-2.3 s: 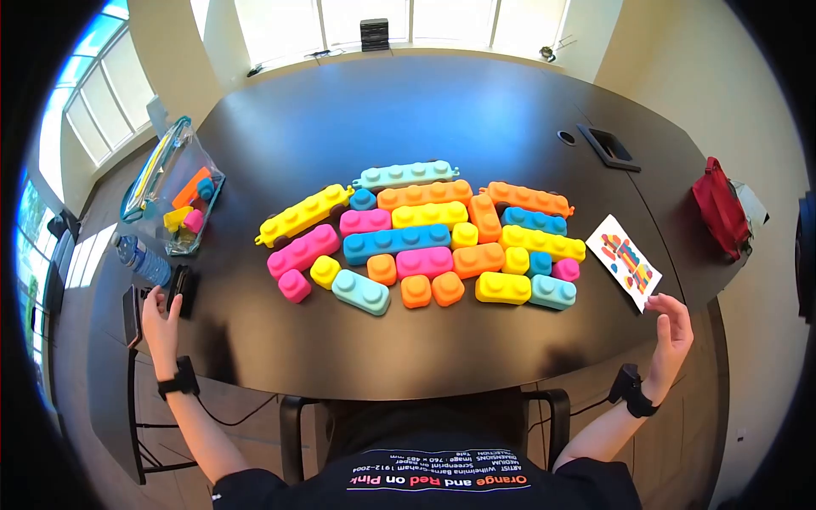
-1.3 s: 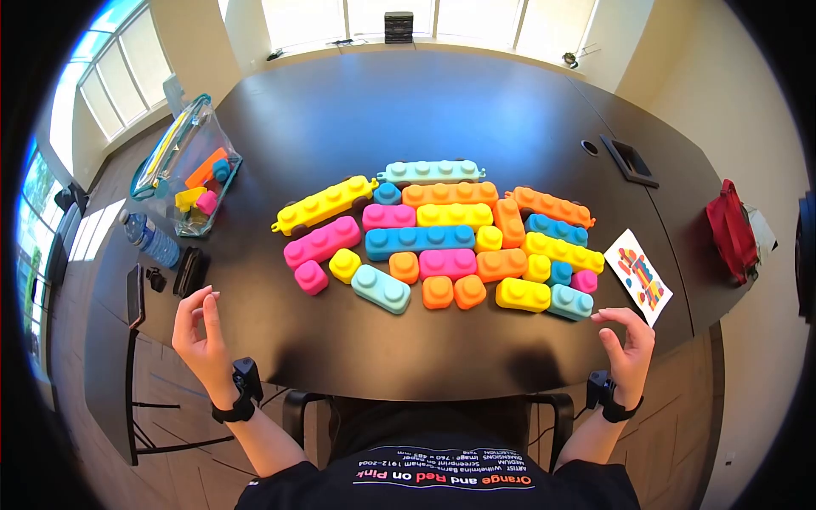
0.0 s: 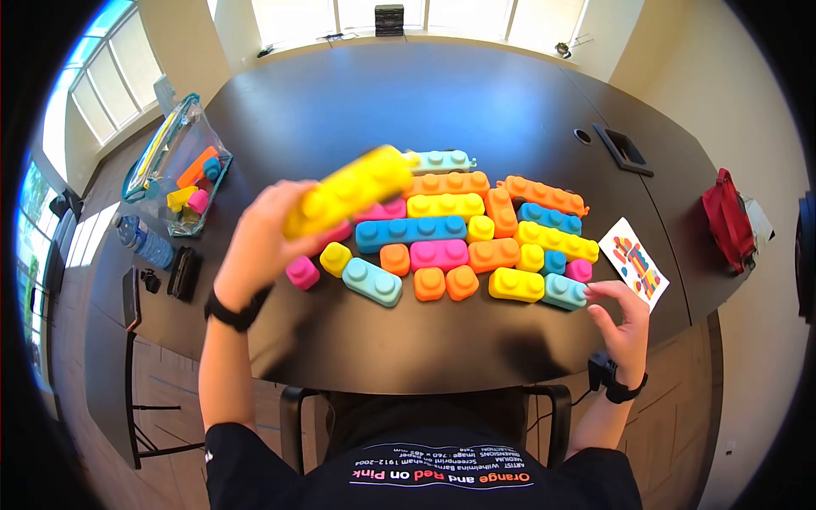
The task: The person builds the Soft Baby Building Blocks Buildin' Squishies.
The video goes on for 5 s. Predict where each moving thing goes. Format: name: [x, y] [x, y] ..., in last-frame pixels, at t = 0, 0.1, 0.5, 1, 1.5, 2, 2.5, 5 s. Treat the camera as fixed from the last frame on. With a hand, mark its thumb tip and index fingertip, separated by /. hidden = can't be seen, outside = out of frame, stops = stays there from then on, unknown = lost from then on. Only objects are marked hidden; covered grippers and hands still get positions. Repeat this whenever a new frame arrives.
yellow wheeled base block: [349, 191] [420, 279] [457, 323] [458, 313] [448, 307] stops
small pink one-stud block: [302, 272] [302, 272] [302, 272] [302, 272] [302, 272] [300, 270] [385, 305] [399, 304]
left hand: [320, 228]/[315, 185] [377, 302]/[386, 252] [423, 342]/[438, 301] [424, 332]/[434, 295] [413, 322]/[413, 289] [304, 282]/[294, 256] [383, 318]/[387, 280] [397, 318]/[404, 284]
right hand: [586, 305]/[590, 286] [556, 309]/[561, 282] [499, 333]/[495, 304] [495, 320]/[495, 296] [488, 316]/[489, 295] stops

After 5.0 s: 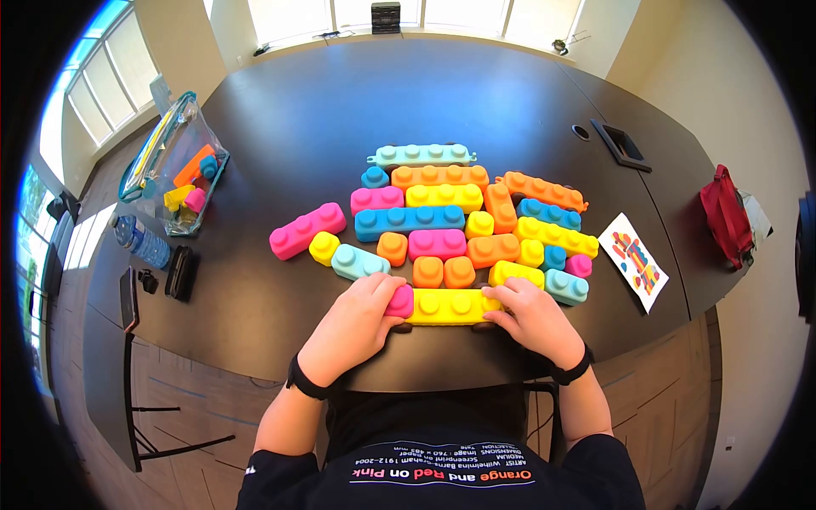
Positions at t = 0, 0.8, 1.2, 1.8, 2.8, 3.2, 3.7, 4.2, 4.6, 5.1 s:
pink three-stud block: [307, 231] [307, 231] [311, 226] [440, 281] [464, 295] stops
small yellow one-stud block: [324, 247] [324, 247] [324, 247] [324, 247] [324, 247] [324, 247] [324, 247] [322, 248] [409, 278] [425, 292]
left hand: [397, 314]/[404, 281] [323, 255]/[326, 211] [295, 249]/[293, 215] [403, 304]/[414, 257] [403, 312]/[403, 279] [400, 311]/[402, 278] [395, 306]/[400, 278] [314, 262]/[329, 229] [411, 300]/[411, 251] [426, 312]/[427, 270]
right hand: [489, 315]/[488, 291] [488, 315]/[487, 291] [486, 315]/[489, 292] [485, 317]/[497, 256] [495, 313]/[483, 278] [487, 314]/[478, 280] stops

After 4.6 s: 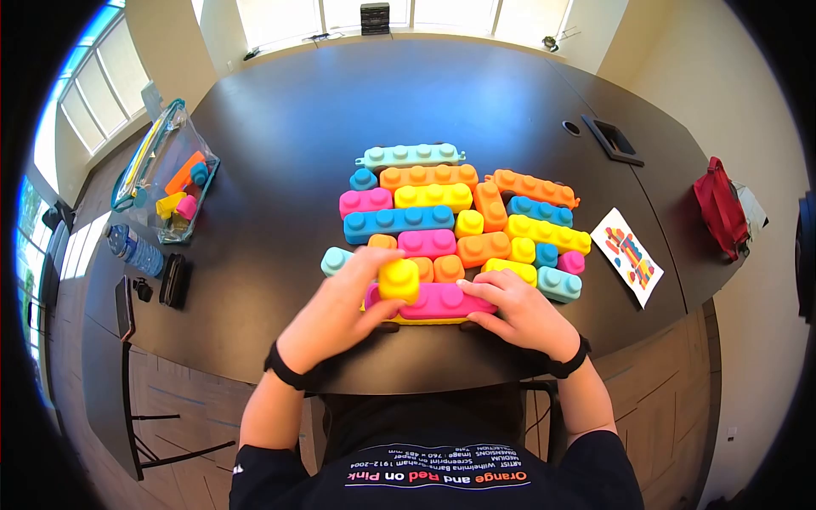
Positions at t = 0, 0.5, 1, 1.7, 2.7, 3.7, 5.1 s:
small yellow one-stud block: [398, 280] [415, 294] [416, 295] hidden [414, 292] stops
light blue two-stud block: [337, 261] [337, 261] [337, 261] [349, 269] [465, 271] [471, 288] [475, 285]
left hand: [400, 302]/[399, 253] [416, 313]/[416, 271] [419, 314]/[412, 273] [331, 269]/[336, 249] [429, 305]/[424, 250] [409, 312]/[408, 272] [406, 311]/[408, 269]

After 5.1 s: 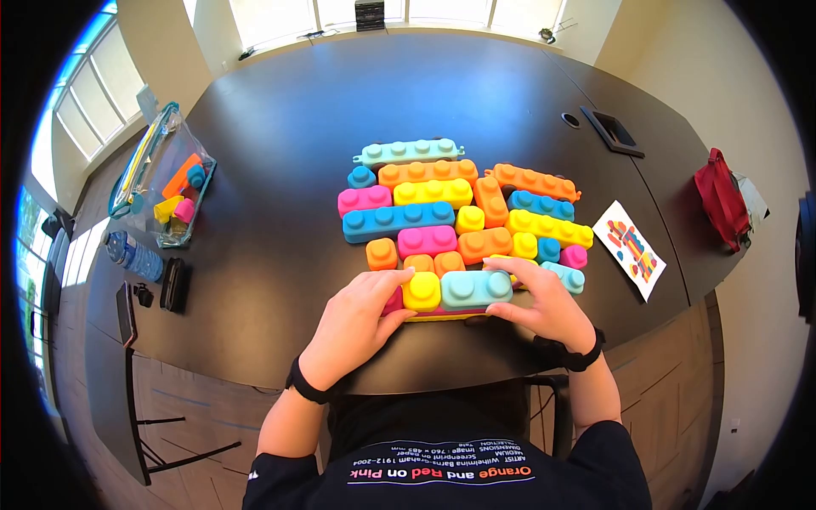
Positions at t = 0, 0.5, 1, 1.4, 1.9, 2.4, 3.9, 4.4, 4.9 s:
yellow wheeled base block: [436, 317] [432, 318] [432, 317] [440, 318] [442, 319] [424, 322] [413, 322] [400, 330] [314, 296]
small pink one-stud block: [393, 300] [384, 298] [382, 298] [380, 301] [377, 304] [373, 308] [363, 313] [343, 320] [253, 291]
pink three-stud block: [450, 311] [450, 311] [450, 312] [455, 312] [455, 314] [443, 316] [430, 316] [416, 323] [324, 287]
small yellow one-stud block: [422, 291] [420, 291] [418, 291] [416, 288] [415, 299] [397, 294] [384, 296] [365, 307] [271, 277]
light blue two-stud block: [477, 288] [476, 288] [474, 288] [482, 289] [482, 289] [467, 295] [438, 310] [422, 318] [324, 280]
small orange one-stud block: [381, 254] [381, 254] [380, 248] [455, 277] [455, 286] [438, 288] [424, 287] [405, 296] [294, 261]
small orange one-stud block: [449, 261] [449, 261] [449, 261] [449, 261] [449, 261] [449, 261] [465, 282] [446, 290] [331, 252]
left hand: [408, 310]/[409, 269] [367, 265]/[372, 232] [376, 260]/[376, 228] [440, 296]/[454, 253] [441, 307]/[461, 268] [404, 311]/[410, 275] [396, 313]/[394, 274] [365, 328]/[359, 293] [284, 300]/[271, 269]
right hand: [490, 305]/[488, 263] [488, 307]/[485, 265] [487, 307]/[484, 265] [483, 306]/[482, 266] [479, 309]/[479, 268] [473, 266]/[467, 249] [464, 294]/[468, 256] [473, 296]/[479, 239] [473, 306]/[468, 286]

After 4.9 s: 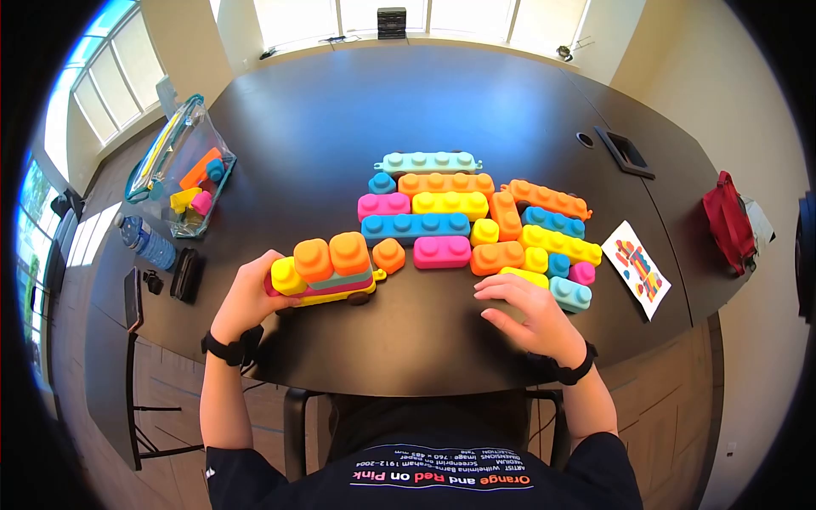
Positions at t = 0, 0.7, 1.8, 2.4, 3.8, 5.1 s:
yellow wheeled base block: [329, 296] [315, 261] [322, 242] stops
small pink one-stud block: [270, 286] [266, 255] [278, 243] stops
pink three-stud block: [339, 288] [323, 251] [330, 227] stops
small yellow one-stud block: [288, 274] [280, 240] [293, 219] stops
light blue two-stud block: [340, 280] [325, 238] [336, 210] stops
small orange one-stud block: [312, 260] [301, 219] [313, 192] stops
small orange one-stud block: [349, 254] [333, 209] [342, 179] stops
light blue wheeled base block: [428, 162] [428, 162] [428, 162] [428, 162] [467, 260] [457, 313]
left hand: [299, 298]/[289, 266] [290, 267]/[277, 237] [313, 242]/[299, 213] [344, 273]/[333, 256] [372, 290]/[358, 242] [416, 334]/[420, 293]
right hand: [485, 314]/[482, 295] [473, 316]/[472, 301] [506, 305]/[509, 292] [544, 184]/[548, 178] [509, 290]/[492, 241] [498, 319]/[502, 302]

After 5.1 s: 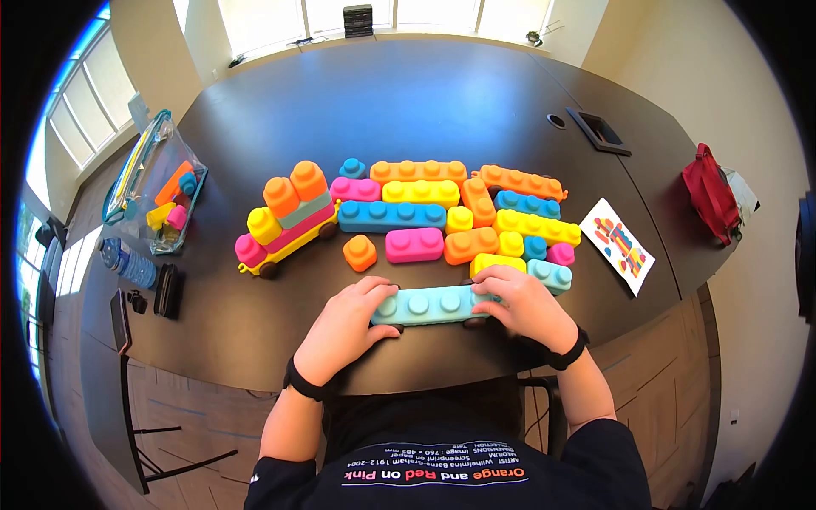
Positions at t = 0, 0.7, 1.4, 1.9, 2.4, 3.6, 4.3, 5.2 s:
light blue wheeled base block: [433, 305] [432, 305] [431, 305] [432, 314] [432, 320] [429, 316] stops
orange four-stud block: [418, 171] [418, 171] [435, 151] [435, 282] [431, 301] [427, 296] stops
small dark blue one-stud block: [352, 168] [352, 168] [352, 168] [352, 168] [352, 168] [352, 168] [352, 168] [411, 172]
right hand: [477, 308]/[479, 289] [470, 190]/[474, 174] [480, 145]/[486, 139] [499, 282]/[499, 256] [486, 301]/[488, 279] [481, 297]/[482, 274] stops

